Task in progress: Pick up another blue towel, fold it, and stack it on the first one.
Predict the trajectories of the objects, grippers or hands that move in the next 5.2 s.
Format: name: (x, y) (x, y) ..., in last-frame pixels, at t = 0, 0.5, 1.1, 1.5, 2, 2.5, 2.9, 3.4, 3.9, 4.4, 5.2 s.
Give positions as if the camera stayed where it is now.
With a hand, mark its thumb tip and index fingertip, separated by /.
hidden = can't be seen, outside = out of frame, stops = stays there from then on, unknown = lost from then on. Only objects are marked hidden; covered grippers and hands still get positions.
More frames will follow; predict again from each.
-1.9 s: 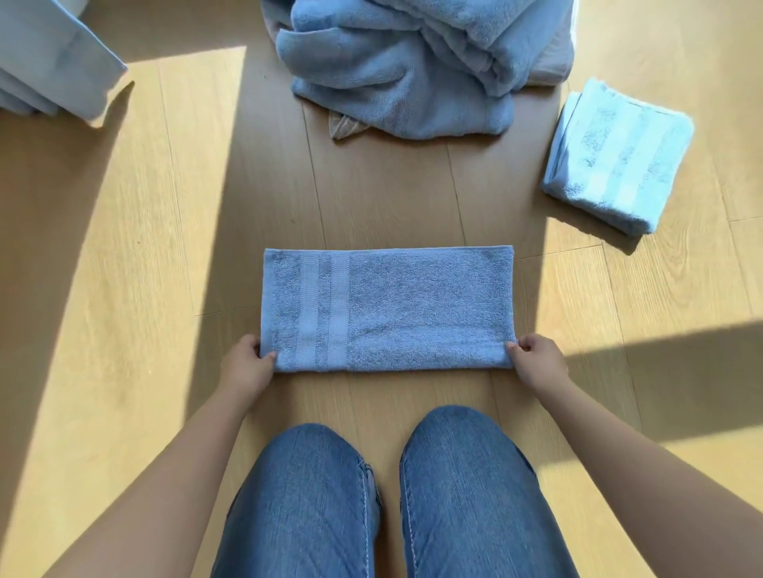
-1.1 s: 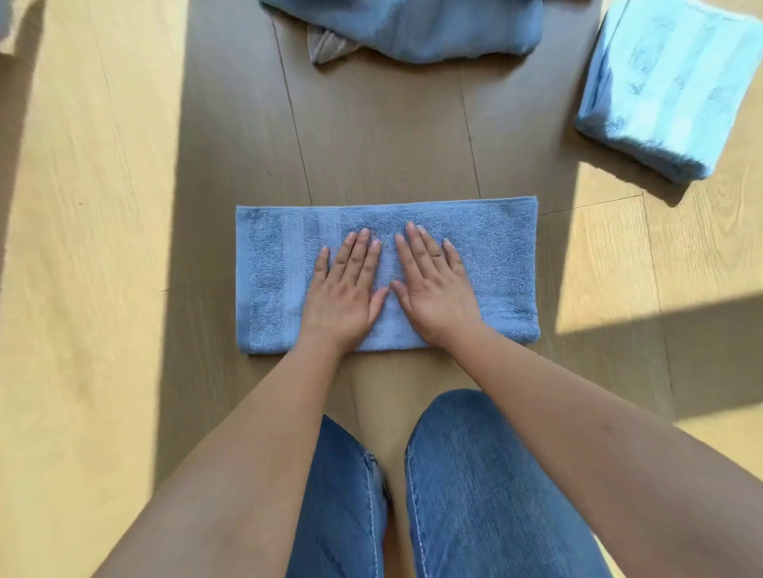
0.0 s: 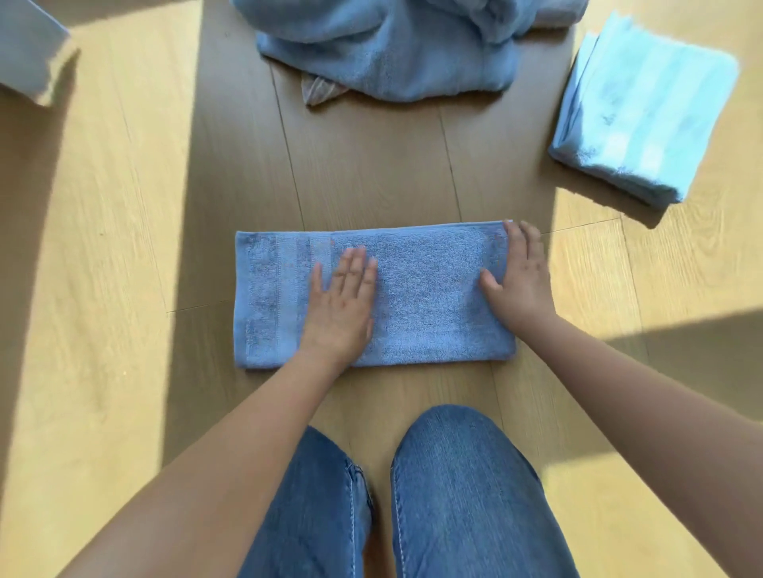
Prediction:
blue striped towel: (381, 296) (375, 299) (418, 309) (344, 304) (325, 317) (355, 300) (345, 296) (347, 295) (345, 321) (352, 346) (760, 40)
left hand: (364, 303)/(367, 249) (506, 334)/(500, 324) (545, 374)/(531, 381) (385, 378)/(398, 372) (265, 388)/(271, 348) (335, 300)/(326, 250) (324, 295)/(299, 253) (328, 293)/(300, 251) (302, 356)/(269, 316) (308, 360)/(301, 306) (641, 82)/(693, 42)
right hand: (482, 264)/(510, 219) (487, 256)/(498, 257) (537, 231)/(552, 235) (405, 202)/(409, 185) (265, 225)/(282, 206) (385, 294)/(397, 269) (356, 297)/(381, 250) (358, 294)/(383, 244) (388, 352)/(409, 296) (397, 368)/(407, 309) outside

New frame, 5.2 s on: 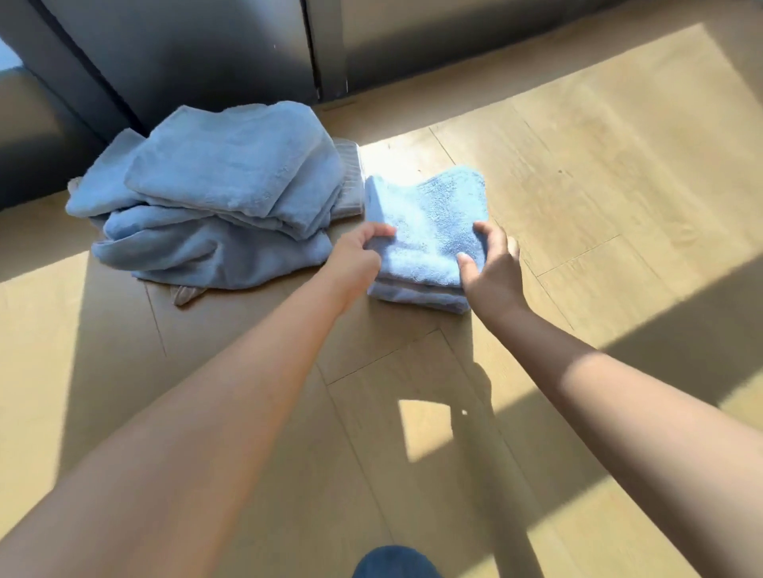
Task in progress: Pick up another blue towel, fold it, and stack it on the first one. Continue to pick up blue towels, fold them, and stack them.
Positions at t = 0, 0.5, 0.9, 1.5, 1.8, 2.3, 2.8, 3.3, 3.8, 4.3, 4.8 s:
blue striped towel: (427, 229) (422, 250) (428, 251) (441, 238) stops
blue towel with small logo: (232, 161) (232, 161) (232, 161) (232, 161) (232, 161) (211, 155) (212, 156) (197, 189) (264, 418) (269, 482) (234, 564)
left hand: (364, 267)/(392, 235) (377, 284)/(390, 268) (375, 283)/(389, 263) (315, 255)/(317, 238) (173, 222)/(167, 202) (71, 296)/(68, 284) (110, 258)/(105, 247) (103, 270)/(100, 261) (191, 456)/(189, 449) (214, 486)/(206, 496) (184, 516)/(150, 561)
right hand: (463, 255)/(473, 223) (451, 284)/(455, 260) (456, 283)/(462, 259) (441, 258)/(451, 236) (308, 226)/(310, 206) (243, 229)/(246, 204) (237, 220)/(235, 187) (225, 255)/(234, 257) (339, 530)/(319, 509) (289, 517)/(285, 492) (196, 499)/(170, 455)

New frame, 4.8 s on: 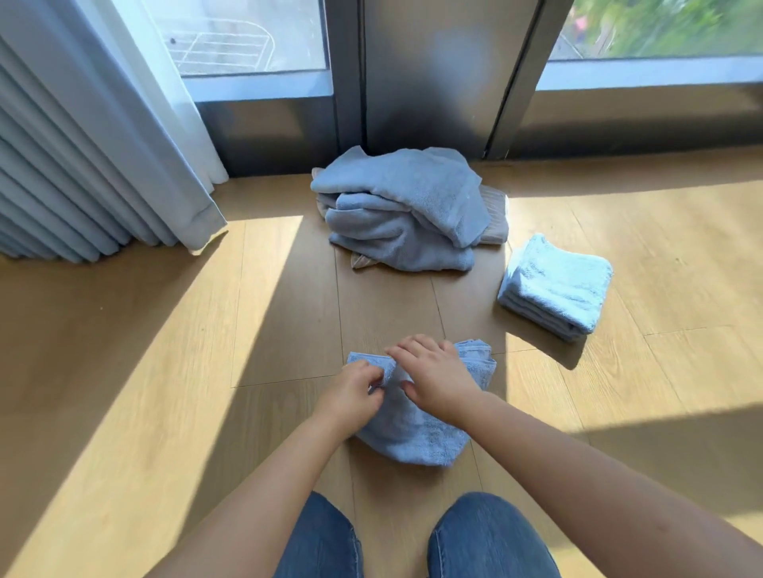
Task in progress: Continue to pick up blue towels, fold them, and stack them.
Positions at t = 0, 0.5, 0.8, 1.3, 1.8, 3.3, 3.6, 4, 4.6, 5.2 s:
blue towel with small logo: (417, 420) (427, 400) (451, 311) (452, 260) (416, 268) (406, 392) (409, 381) (406, 369) stops
left hand: (377, 386)/(373, 392) (381, 396)/(380, 394) (358, 358)/(361, 366) (328, 201)/(330, 200) (283, 181)/(284, 179) (292, 379)/(293, 381) (303, 338)/(301, 341) (316, 312)/(308, 305) (400, 358)/(390, 335) (350, 350)/(335, 324)
right hand: (398, 372)/(384, 340) (420, 332)/(418, 338) (531, 207)/(520, 207) (686, 160)/(665, 165) (602, 196)/(590, 202) (533, 390)/(526, 392) (520, 344)/(514, 347) (508, 316)/(510, 317) (408, 352)/(416, 333) (461, 353)/(478, 334)

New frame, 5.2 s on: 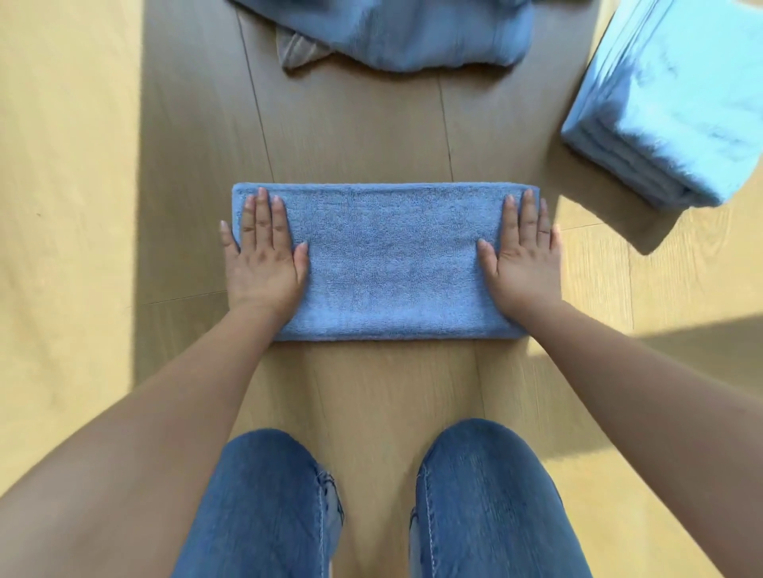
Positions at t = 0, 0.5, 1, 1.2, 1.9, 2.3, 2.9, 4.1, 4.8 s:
blue towel with small logo: (387, 262) (389, 262) (392, 265) (407, 273) (330, 271) (312, 281) (319, 265) (315, 266) (331, 338)
left hand: (298, 238)/(267, 191) (518, 324)/(502, 330) (525, 334)/(521, 315) (527, 351)/(522, 344) (331, 337)/(342, 343) (215, 332)/(234, 331) (302, 304)/(291, 258) (256, 296)/(229, 257) (290, 373)/(271, 338)
right hand: (480, 241)/(511, 196) (518, 223)/(532, 228) (511, 249)/(518, 241) (533, 255)/(552, 251) (359, 204)/(379, 162) (246, 211)/(265, 175) (340, 274)/(347, 239) (368, 311)/(380, 260) (382, 379)/(398, 319)

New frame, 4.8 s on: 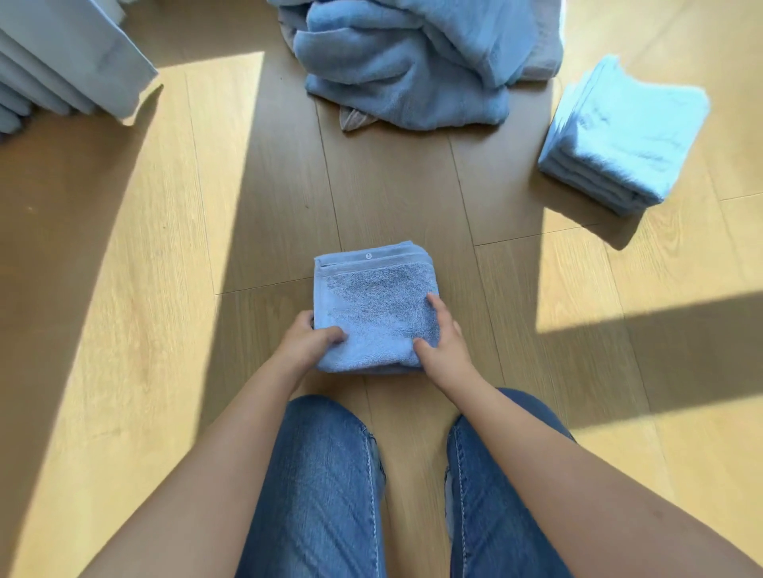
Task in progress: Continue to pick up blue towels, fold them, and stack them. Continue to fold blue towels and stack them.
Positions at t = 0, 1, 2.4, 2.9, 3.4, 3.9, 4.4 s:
blue towel with small logo: (376, 310) (688, 82) (652, 111) stops
blue terry towel: (477, 26) (477, 26) (477, 26) (477, 26) outside outside (423, 173)
left hand: (344, 333)/(327, 314) (612, 97)/(649, 79) (517, 105)/(524, 104) (360, 44)/(358, 25) (337, 70)/(335, 56) (373, 76)/(369, 65) (373, 228)/(372, 212)
right hand: (418, 338)/(428, 292) (729, 130)/(742, 88) (657, 137)/(661, 101) (466, 90)/(466, 78) (469, 29)/(468, 22) (448, 100)/(447, 98) (470, 280)/(462, 273)

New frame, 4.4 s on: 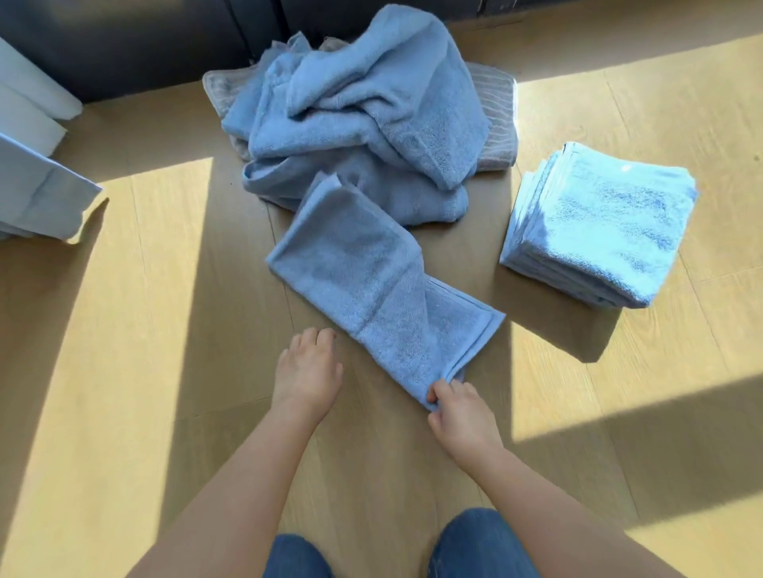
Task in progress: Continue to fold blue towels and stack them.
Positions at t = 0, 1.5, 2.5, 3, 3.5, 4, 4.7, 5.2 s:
blue terry towel: (379, 290) (428, 411) (421, 427) (404, 361) (378, 382) (370, 330) (383, 443) (387, 405)
left hand: (329, 353)/(329, 328) (335, 377)/(327, 339) (315, 362)/(318, 347) (122, 361)/(154, 358) outside outside/(2, 309) (192, 519)/(218, 476) (233, 384)/(250, 363)
right hand: (437, 397)/(429, 385) (534, 403)/(550, 377) (563, 421)/(569, 432) (698, 392)/(689, 379) outside (762, 260)/(722, 245) (577, 513)/(580, 518) (525, 358)/(519, 355)

